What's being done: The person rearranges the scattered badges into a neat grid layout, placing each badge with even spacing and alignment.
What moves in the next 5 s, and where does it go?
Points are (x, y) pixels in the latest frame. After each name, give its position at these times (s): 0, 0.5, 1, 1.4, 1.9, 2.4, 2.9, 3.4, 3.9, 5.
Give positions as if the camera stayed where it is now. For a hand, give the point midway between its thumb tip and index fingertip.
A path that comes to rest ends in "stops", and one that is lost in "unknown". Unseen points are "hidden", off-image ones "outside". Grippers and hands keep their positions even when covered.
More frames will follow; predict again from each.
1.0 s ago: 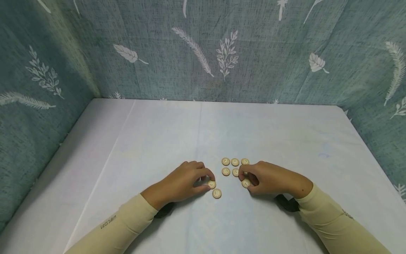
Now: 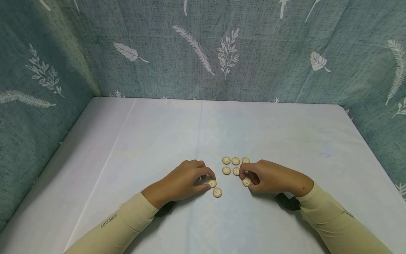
round cream button badge: (246, 182) (247, 182) (245, 170) stops
right hand: (241, 183) (242, 183) (236, 179) (230, 184) (224, 192) stops

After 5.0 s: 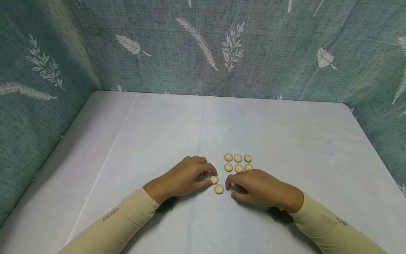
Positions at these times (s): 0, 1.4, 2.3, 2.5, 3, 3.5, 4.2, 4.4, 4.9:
round cream button badge: (219, 189) (223, 192) (225, 196) (225, 196) (225, 195) (227, 195) (234, 186) (237, 183) (239, 180)
right hand: (224, 191) (219, 193) (220, 195) (220, 196) (220, 195) (221, 195) (229, 187) (232, 183) (234, 180)

